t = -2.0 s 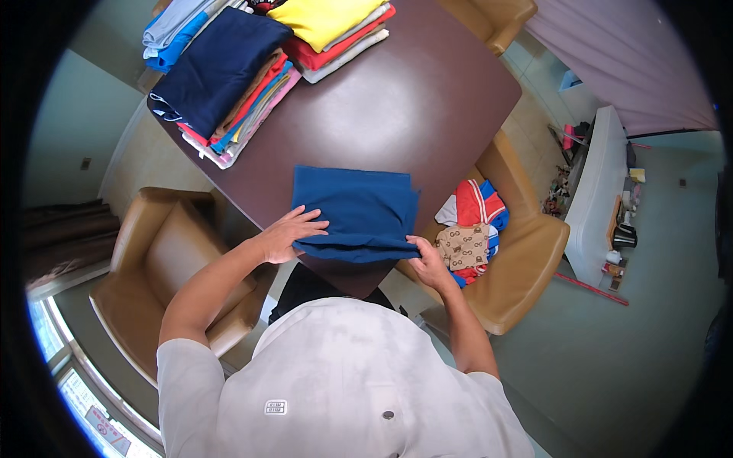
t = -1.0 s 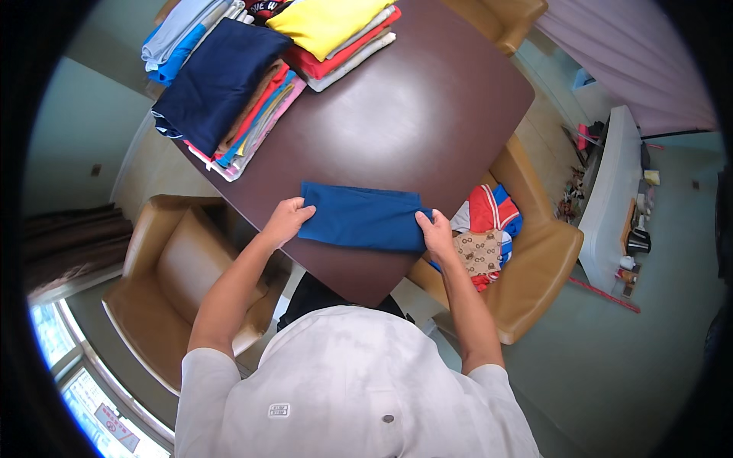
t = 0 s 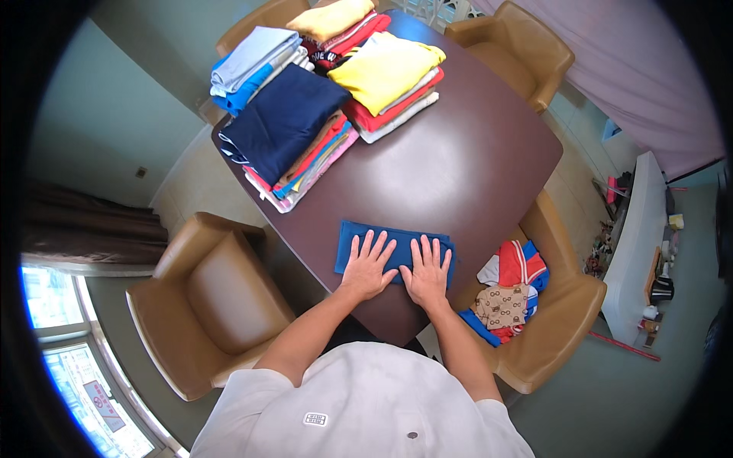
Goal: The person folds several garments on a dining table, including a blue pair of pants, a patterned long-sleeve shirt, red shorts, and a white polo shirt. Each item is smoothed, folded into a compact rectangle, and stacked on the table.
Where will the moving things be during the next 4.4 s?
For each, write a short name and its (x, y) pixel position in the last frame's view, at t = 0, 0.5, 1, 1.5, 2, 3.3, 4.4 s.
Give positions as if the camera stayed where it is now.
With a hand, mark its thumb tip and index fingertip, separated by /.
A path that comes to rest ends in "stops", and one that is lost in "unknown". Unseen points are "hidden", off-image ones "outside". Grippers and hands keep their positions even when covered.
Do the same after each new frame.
blue pants: (396, 252) (399, 256) (392, 267) (384, 268) (396, 277) (281, 105) (281, 117)
left hand: (395, 272)/(392, 241) (385, 267)/(375, 233) (366, 282)/(344, 252) (349, 279)/(327, 271) (362, 281)/(367, 267) (245, 146)/(254, 143) (242, 165)/(247, 168)
right hand: (402, 267)/(416, 241) (420, 263)/(435, 240) (425, 264)/(438, 244) (420, 275)/(439, 257) (427, 290)/(448, 273) (327, 77)/(345, 78) (400, 262)/(402, 261)

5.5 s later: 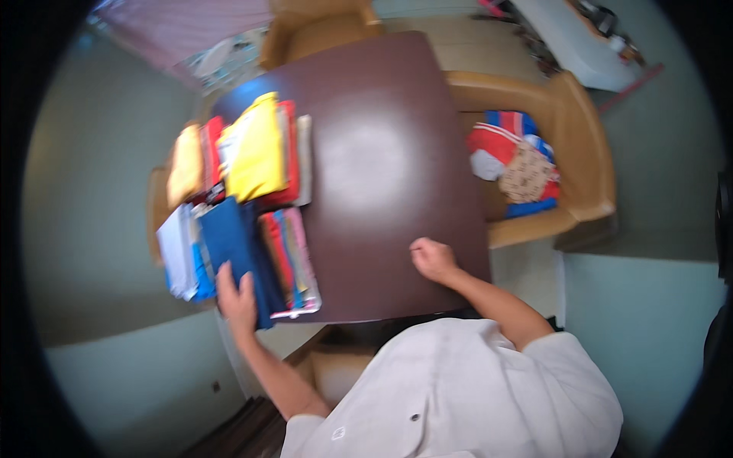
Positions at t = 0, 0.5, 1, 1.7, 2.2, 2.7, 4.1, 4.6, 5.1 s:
beige patterned long-sleeve shirt: (526, 174) (526, 174) (526, 174) (525, 179) (525, 176) (547, 187) (494, 247) (498, 237) (528, 209)
left hand: (245, 278)/(228, 265) (398, 231)/(383, 217) (431, 186)/(413, 165) (427, 180)/(411, 157) (424, 181)/(409, 157) (422, 171)/(407, 150) (463, 239)/(463, 230) (457, 240)/(454, 231) (438, 268)/(432, 276)
right hand: (417, 250)/(415, 247) (433, 253)/(430, 254) (513, 203)/(511, 205) (511, 167)/(526, 167) (520, 200)/(518, 195) (554, 209)/(553, 201) (499, 218)/(488, 209) (505, 195)/(499, 192) (533, 141)/(529, 135)

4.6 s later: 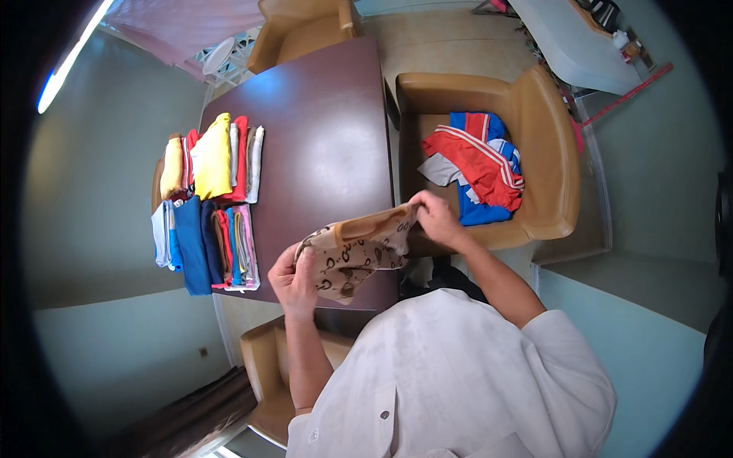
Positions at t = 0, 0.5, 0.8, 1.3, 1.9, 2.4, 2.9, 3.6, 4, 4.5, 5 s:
beige patterned long-sleeve shirt: (355, 252) (356, 231) (389, 211) (438, 221) (327, 218) (327, 210) (334, 207) (333, 231) (338, 224) (334, 217) (325, 225)
left hand: (307, 250)/(311, 241) (288, 271)/(285, 276) (364, 279)/(357, 277) (415, 265)/(411, 276) (304, 261)/(306, 262) (321, 283)/(315, 283) (345, 225)/(325, 212) (342, 232)/(322, 218) (353, 231)/(334, 215) (353, 213)/(334, 199) (310, 281)/(299, 279)
right hand: (418, 206)/(413, 202) (430, 152)/(422, 145) (456, 134)/(449, 127) (510, 129)/(505, 122) (329, 128)/(325, 110) (374, 242)/(362, 218) (373, 239)/(364, 214) (371, 178)/(378, 154) (361, 146)/(363, 119) (348, 147)/(337, 123) (379, 243)/(363, 220)

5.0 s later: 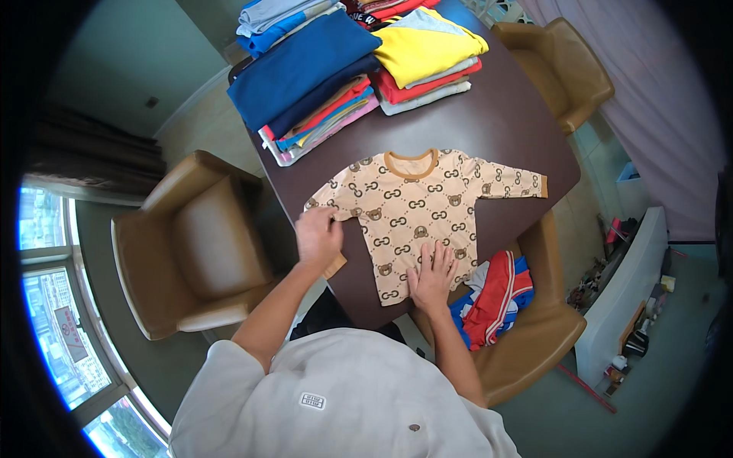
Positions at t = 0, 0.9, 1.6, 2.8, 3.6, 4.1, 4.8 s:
left hand: (337, 224)/(333, 212) (298, 265)/(290, 247) (304, 237)/(309, 232) (267, 204)/(276, 198) (365, 255)/(355, 226) (354, 252)/(343, 225) (350, 257)/(340, 230)
right hand: (410, 271)/(426, 246) (417, 265)/(434, 238) (386, 264)/(402, 236) (366, 269)/(375, 244) (427, 179)/(424, 182) (471, 185)/(476, 185) (524, 181)/(525, 183)

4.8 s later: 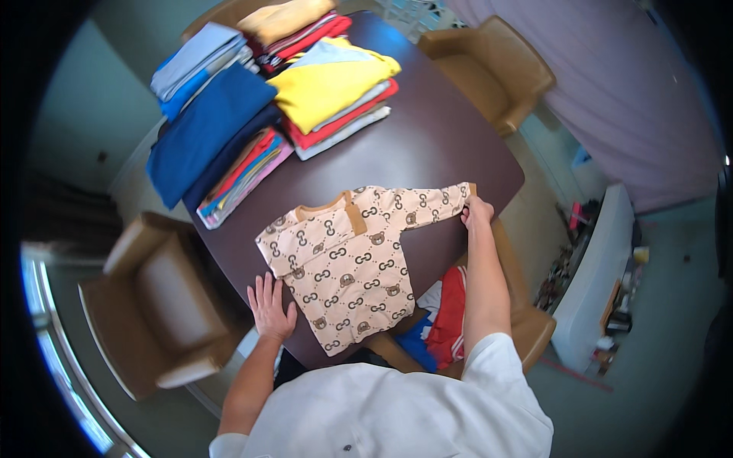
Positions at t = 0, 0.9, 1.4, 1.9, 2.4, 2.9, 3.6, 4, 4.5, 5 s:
beige patterned long-sleeve shirt: (344, 266) (348, 265) (350, 265) (352, 266) (364, 247) (361, 245) (361, 241) (360, 247) (356, 248) (352, 247)
left hand: (292, 306)/(278, 281) (300, 300)/(285, 274) (300, 299)/(286, 274) (298, 302)/(283, 276) (295, 302)/(281, 275) (289, 298)/(276, 273) (308, 311)/(304, 287) (299, 309)/(295, 285) (299, 311)/(293, 286) (300, 319)/(295, 293)
right hand: (466, 199)/(468, 200) (306, 240)/(308, 237) (299, 264)/(298, 255) (346, 237)/(355, 205) (371, 241)/(390, 214) (375, 264)/(400, 242) (420, 227)/(424, 226) (428, 232)/(434, 227) (377, 246)/(399, 220) (306, 240)/(315, 213)

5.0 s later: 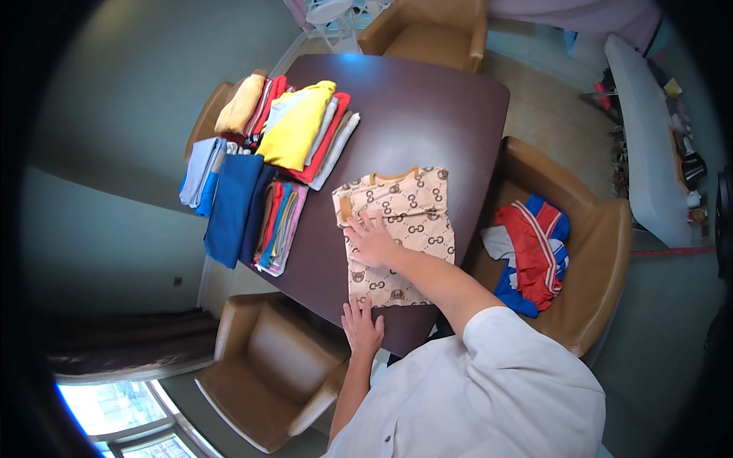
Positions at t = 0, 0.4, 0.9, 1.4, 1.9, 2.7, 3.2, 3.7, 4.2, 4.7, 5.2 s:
beige patterned long-sleeve shirt: (396, 237) (400, 238) (398, 252) (397, 250) (394, 255) (390, 239) (391, 238) (390, 240) (393, 240) (388, 236) (388, 232)
left hand: (381, 318)/(367, 298) (383, 317)/(369, 296) (374, 327)/(362, 314) (364, 320)/(364, 326) (353, 320)/(354, 313) (335, 260)/(335, 261) (350, 256)/(351, 250) (340, 259)/(337, 256) (347, 260)/(341, 258) (339, 264)/(336, 257) (360, 239)/(348, 228)
right hand: (350, 249)/(349, 226) (378, 243)/(372, 217) (459, 289)/(471, 276) (456, 291)/(458, 292) (465, 262)/(459, 260) (446, 209)/(447, 210) (431, 214)/(423, 212) (437, 206)/(438, 203) (438, 211)/(440, 207) (443, 203)/(443, 201) (414, 205)/(411, 187)

